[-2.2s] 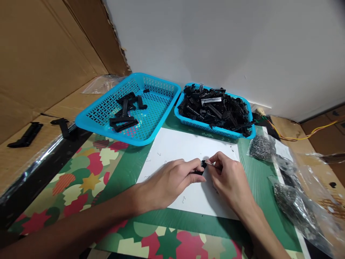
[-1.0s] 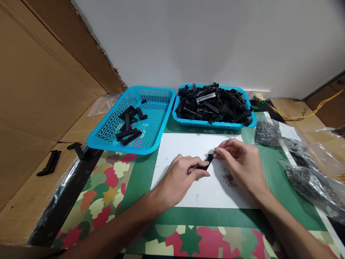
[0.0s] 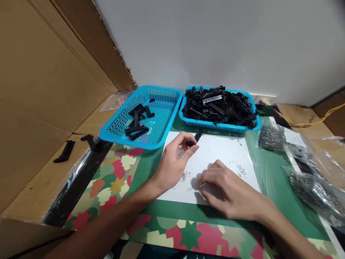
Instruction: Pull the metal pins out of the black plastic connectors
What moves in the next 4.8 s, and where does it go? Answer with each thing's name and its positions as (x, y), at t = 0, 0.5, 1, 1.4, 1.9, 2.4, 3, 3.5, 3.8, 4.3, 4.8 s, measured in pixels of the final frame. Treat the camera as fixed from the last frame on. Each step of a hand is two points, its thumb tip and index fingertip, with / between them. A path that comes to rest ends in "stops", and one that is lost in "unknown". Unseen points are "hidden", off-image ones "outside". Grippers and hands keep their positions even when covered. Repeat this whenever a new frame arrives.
black plastic connector: (195, 140) (196, 140) (193, 138) (193, 138) (206, 153) (205, 151) (200, 158) (206, 149) (208, 148) (210, 151) (212, 155)
thin metal pick tool: (196, 188) (198, 192) (195, 172) (200, 169) (226, 152) hidden hidden hidden hidden hidden hidden
left hand: (200, 145)/(196, 144) (200, 146)/(198, 145) (197, 144)/(196, 143) (196, 146)/(197, 145) (207, 157)/(210, 160) (208, 157)/(212, 158) (213, 159)/(209, 163) (206, 156)/(208, 159) (204, 157)/(205, 148) (205, 162)/(211, 145) (206, 164)/(215, 149)
right hand: (206, 190)/(205, 194) (200, 191)/(198, 198) (191, 175)/(189, 173) (192, 173)/(192, 177) (209, 155)/(210, 159) (214, 159)/(210, 156) (214, 163)/(208, 159) (214, 161)/(211, 163) (218, 162)/(213, 160) (217, 166)/(208, 166) (216, 167)/(206, 168)

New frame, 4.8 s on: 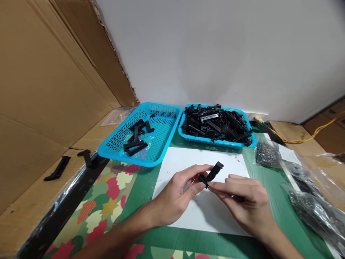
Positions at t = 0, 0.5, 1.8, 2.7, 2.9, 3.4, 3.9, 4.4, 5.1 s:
black plastic connector: (212, 174) (214, 179) (202, 180) (201, 184) (201, 182) (203, 181) (203, 182) (204, 168) (200, 110)
thin metal pick tool: hidden hidden (208, 174) (210, 173) (208, 172) (212, 170) (210, 171) (239, 159) hidden
left hand: (207, 184)/(215, 168) (206, 178)/(220, 178) (201, 184)/(204, 184) (201, 184)/(203, 186) (202, 184)/(204, 185) (202, 184)/(206, 184) (202, 185)/(202, 187) (198, 173)/(203, 169) (202, 109)/(199, 108)
right hand: (217, 187)/(207, 188) (217, 185)/(211, 185) (212, 169)/(211, 173) (207, 170)/(207, 174) (209, 168)/(209, 174) (211, 167)/(209, 171) (208, 171)/(206, 178) (240, 166)/(234, 160) (227, 184)/(214, 178)

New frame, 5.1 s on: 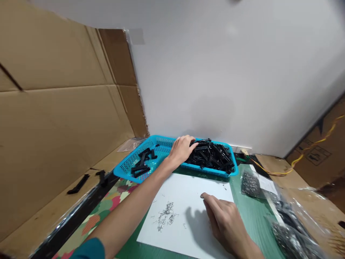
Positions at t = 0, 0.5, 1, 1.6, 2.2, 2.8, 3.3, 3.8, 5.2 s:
black plastic connector: (153, 154) hidden hidden (191, 175) (197, 192) (194, 189) (185, 182) (186, 184) (193, 198)
thin metal pick tool: hidden hidden hidden hidden hidden (211, 213) hidden hidden (206, 197)
left hand: (196, 143)/(195, 142) (157, 156)/(156, 156) (163, 146)/(162, 148) (187, 184)/(190, 189) (197, 203)/(198, 207) (194, 198)/(198, 201) (186, 185)/(186, 190) (188, 186)/(193, 189) (198, 204)/(199, 207)
right hand: (210, 204)/(201, 199) (223, 198)/(211, 191) (190, 221)/(187, 223) (200, 201)/(200, 207) (197, 196)/(199, 203) (199, 199)/(198, 203) (193, 216)/(189, 217) (200, 211)/(196, 215) (196, 196)/(197, 204)

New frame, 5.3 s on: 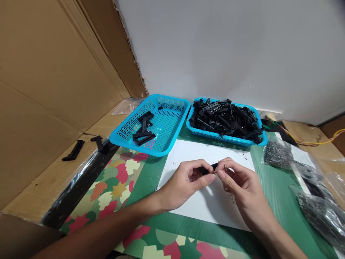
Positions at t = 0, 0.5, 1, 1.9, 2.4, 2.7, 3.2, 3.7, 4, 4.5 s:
black plastic connector: (209, 168) (209, 169) (210, 172) (210, 175) (211, 175) (211, 174) (211, 174) (211, 171) (193, 150) (195, 148)
thin metal pick tool: (229, 170) (227, 174) (240, 171) hidden hidden hidden (226, 163) (224, 164) (214, 170) (197, 179)
left hand: (218, 176)/(214, 177) (216, 178)/(212, 183) (209, 171)/(215, 161) (211, 185)/(217, 177) (211, 185)/(217, 177) (213, 185)/(216, 177) (211, 184)/(216, 178) (206, 174)/(219, 171) (200, 154)/(203, 147) (198, 155)/(200, 156)
right hand: (216, 170)/(215, 176) (217, 173)/(214, 178) (228, 167)/(228, 174) (221, 169)/(220, 174) (220, 170)/(223, 178) (229, 163)/(220, 161) (227, 159)/(225, 165) (224, 161)/(223, 166) (225, 160)/(218, 161) (197, 181)/(193, 186)

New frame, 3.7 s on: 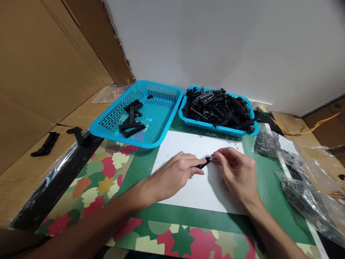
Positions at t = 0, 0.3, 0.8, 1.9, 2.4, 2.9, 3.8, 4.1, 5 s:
black plastic connector: (203, 163) (185, 143) (187, 140) (197, 156) (201, 148) (203, 154) (203, 154) (204, 155) (204, 157)
thin metal pick tool: (217, 155) (206, 161) (190, 171) (218, 173) (223, 177) (216, 185) (213, 192) (214, 192) (213, 186)
left hand: (199, 166)/(212, 162) (193, 146)/(195, 139) (191, 148)/(192, 149) (203, 161)/(198, 168) (198, 158)/(203, 156) (203, 167)/(200, 147) (203, 168)/(200, 147) (204, 169)/(200, 147) (200, 168)/(198, 165)
right hand: (217, 153)/(215, 157) (218, 152)/(211, 153) (189, 173)/(185, 179) (203, 165)/(200, 166) (209, 164)/(206, 165) (207, 168)/(203, 171) (212, 171)/(203, 173) (211, 170)/(205, 175) (205, 171)/(199, 173)

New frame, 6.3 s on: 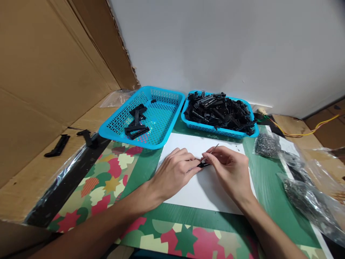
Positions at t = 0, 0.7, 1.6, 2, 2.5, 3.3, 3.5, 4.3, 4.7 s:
black plastic connector: (202, 164) (199, 164) (186, 92) hidden hidden hidden hidden hidden hidden
black plastic connector: (137, 109) (137, 109) (137, 109) hidden hidden (192, 148) (186, 150) (192, 152) (192, 152)
thin metal pick tool: (211, 153) (208, 155) hidden hidden (229, 145) hidden hidden hidden hidden
left hand: (201, 168)/(200, 167) (198, 166)/(199, 169) (190, 91)/(190, 89) (152, 99)/(150, 96) (146, 109)/(144, 107) (195, 138)/(201, 137) (189, 141)/(195, 139) (203, 158)/(203, 164) (203, 160)/(200, 167)
right hand: (205, 154)/(206, 158) (204, 157)/(202, 162) (213, 160)/(207, 155) (226, 154)/(221, 146) (228, 152)/(223, 146) (189, 175)/(184, 175) (189, 174)/(185, 178) (212, 160)/(209, 164) (208, 163)/(205, 164)

